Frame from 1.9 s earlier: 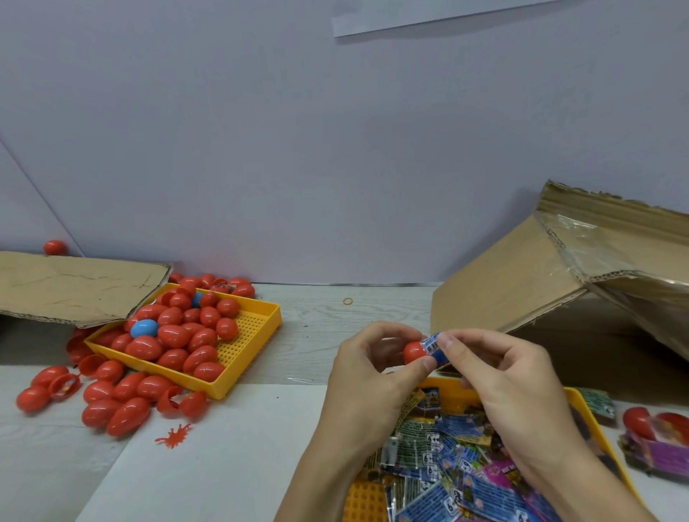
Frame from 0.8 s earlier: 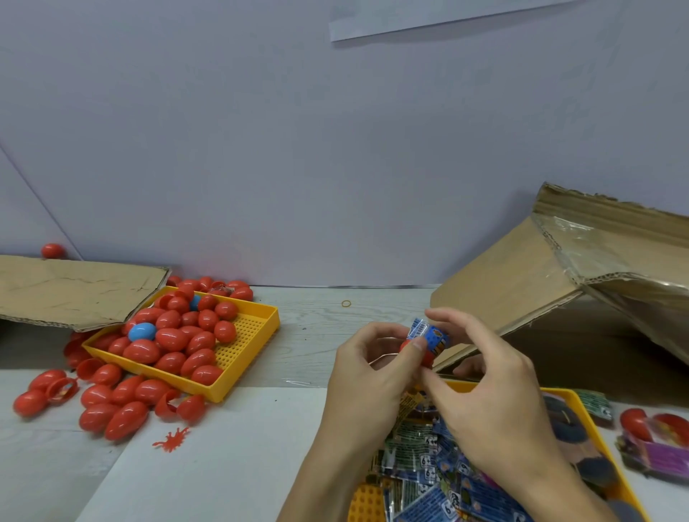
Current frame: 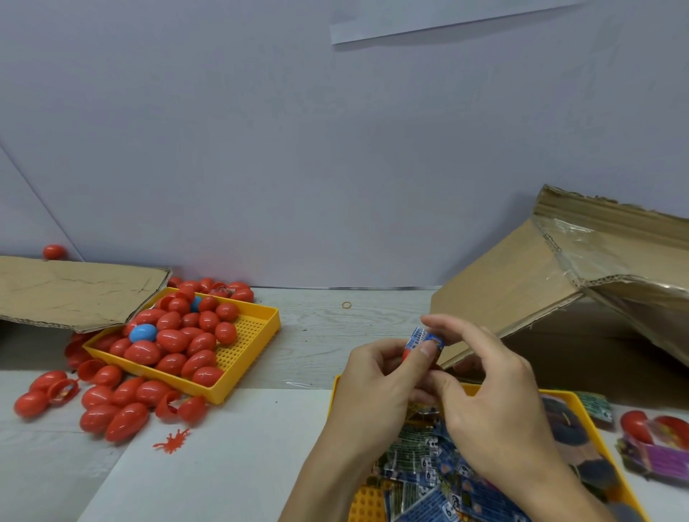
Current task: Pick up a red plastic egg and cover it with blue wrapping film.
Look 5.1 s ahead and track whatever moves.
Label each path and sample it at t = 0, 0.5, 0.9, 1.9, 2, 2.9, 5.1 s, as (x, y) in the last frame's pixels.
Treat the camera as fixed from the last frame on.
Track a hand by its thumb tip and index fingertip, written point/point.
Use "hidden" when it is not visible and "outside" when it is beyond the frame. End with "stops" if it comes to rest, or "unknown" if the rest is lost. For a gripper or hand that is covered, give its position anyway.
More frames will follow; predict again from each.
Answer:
red plastic egg: (418, 354) (426, 356) (422, 352) (415, 360) (398, 350) (403, 314) hidden
blue wrapping film sleeve: (424, 341) (429, 342) (417, 339) (419, 347) (400, 336) (401, 322) hidden
left hand: (435, 341)/(445, 352) (417, 331)/(440, 345) (432, 331)/(448, 348) (405, 328)/(435, 344) (386, 320)/(416, 338) (421, 318)/(411, 307) unknown
right hand: (421, 373)/(418, 324) (422, 370)/(422, 324) (422, 371)/(416, 323) (410, 372)/(414, 311) (421, 361)/(424, 305) (429, 355)/(425, 313) unknown

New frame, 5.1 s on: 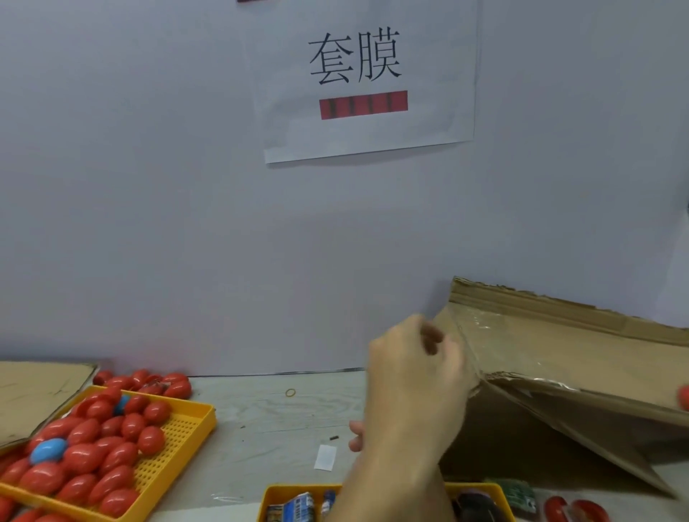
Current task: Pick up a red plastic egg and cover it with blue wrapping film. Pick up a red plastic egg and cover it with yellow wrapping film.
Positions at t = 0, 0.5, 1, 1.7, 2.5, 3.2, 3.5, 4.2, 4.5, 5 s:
red plastic egg: (151, 440) (151, 440) (151, 440) (156, 414) (295, 447) (280, 472) (293, 487) (297, 488) (301, 491) (288, 477)
yellow wrapping film sleeve: hidden (333, 521) (333, 521) outside (338, 503) (349, 477) (339, 468) (350, 449) (348, 454) (339, 457)

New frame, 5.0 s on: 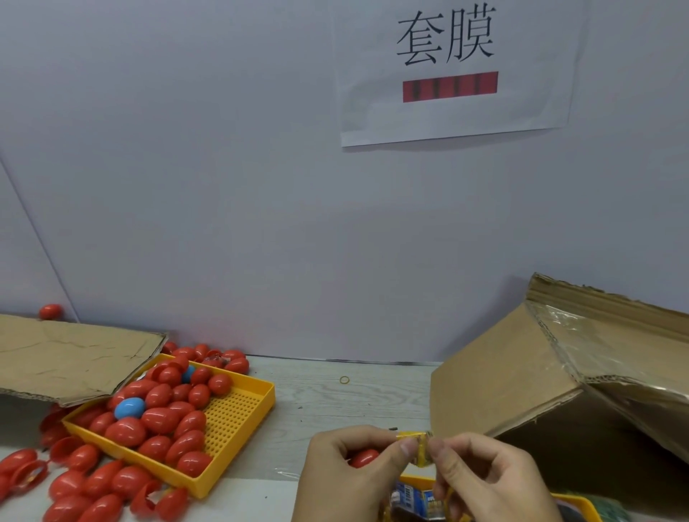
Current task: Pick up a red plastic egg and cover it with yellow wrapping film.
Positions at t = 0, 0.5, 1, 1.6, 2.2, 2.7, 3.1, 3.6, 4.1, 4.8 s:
red plastic egg: (366, 460) (375, 465) (376, 466) (350, 456) (361, 458) (363, 429) (372, 420) (358, 414) (366, 412) (363, 406)
yellow wrapping film sleeve: (416, 447) (427, 444) (430, 450) (395, 436) (425, 442) (434, 431) stops
left hand: (427, 440)/(409, 444) (427, 440)/(426, 445) (432, 441)/(433, 448) (391, 417)/(397, 429) (401, 417)/(408, 441) (372, 422)/(372, 406) (366, 405)/(372, 391) (342, 397)/(377, 412) (365, 412)/(368, 404) (388, 409)/(358, 396)
right hand: (420, 457)/(421, 474) (414, 460)/(428, 475) (414, 458)/(435, 492) (410, 460)/(407, 451) (418, 456)/(422, 467) (428, 444)/(428, 456) stops

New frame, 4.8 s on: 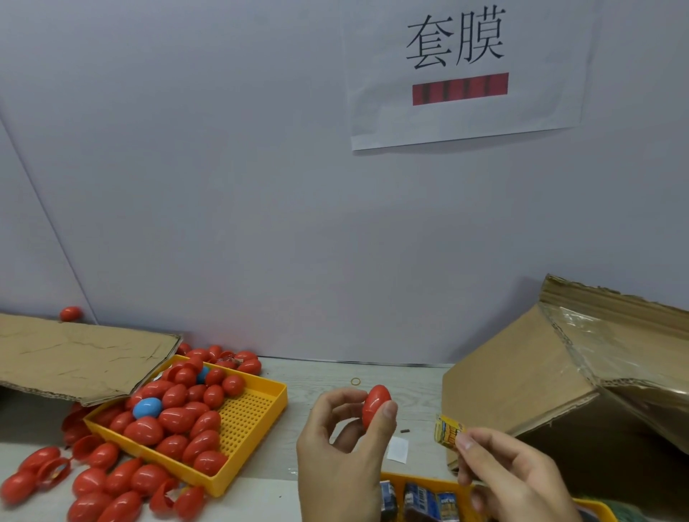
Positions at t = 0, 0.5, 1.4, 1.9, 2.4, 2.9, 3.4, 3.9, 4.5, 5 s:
red plastic egg: (376, 408) (377, 406) (379, 415) (392, 457) (390, 468) (389, 460) (408, 437) (424, 448) (422, 446) (419, 441)
yellow wrapping film sleeve: (449, 433) (450, 432) (450, 428) (442, 432) (436, 450) (445, 441) (452, 438) (454, 438) (440, 433) (440, 435)
left hand: (401, 410)/(371, 398) (366, 401)/(383, 402) (369, 402)/(381, 414) (423, 418)/(431, 443) (427, 454)/(434, 467) (421, 434)/(430, 450) (433, 445)/(419, 415) (440, 453)/(426, 436) (447, 455)/(432, 433) (446, 461)/(427, 427)
right hand: (443, 447)/(440, 456) (444, 446)/(441, 457) (446, 454)/(436, 462) (438, 450)/(437, 447) (439, 460)/(435, 448) (448, 446)/(443, 445) (451, 436)/(447, 434) (451, 437)/(452, 434) (442, 447)/(440, 437) (440, 445)/(443, 434)

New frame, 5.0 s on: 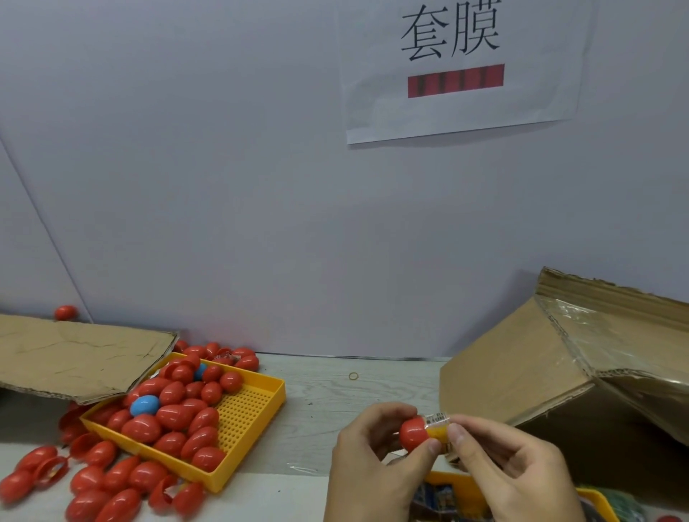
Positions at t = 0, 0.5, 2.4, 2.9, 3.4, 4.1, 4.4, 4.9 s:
red plastic egg: (417, 434) (420, 433) hidden (421, 428) (428, 430) (426, 433) (432, 439) (430, 439)
yellow wrapping film sleeve: (437, 427) (441, 427) hidden (438, 412) (440, 416) (439, 425) stops

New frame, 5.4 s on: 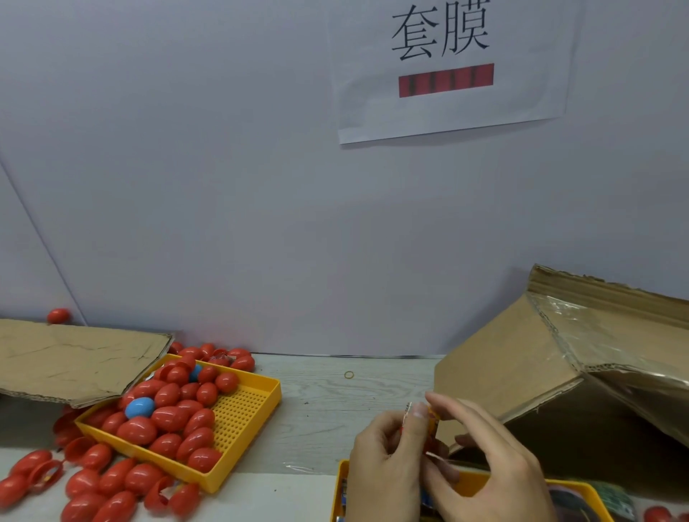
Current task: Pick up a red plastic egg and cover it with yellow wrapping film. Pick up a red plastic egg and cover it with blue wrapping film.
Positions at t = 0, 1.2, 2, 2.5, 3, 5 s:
red plastic egg: (428, 434) (431, 424) (464, 358) outside hidden hidden
yellow wrapping film sleeve: (428, 422) (431, 429) (452, 335) outside hidden hidden
left hand: (423, 402)/(442, 424) (421, 410)/(459, 429) (473, 327)/(454, 332) outside/(640, 285) (360, 357)/(369, 368) unknown

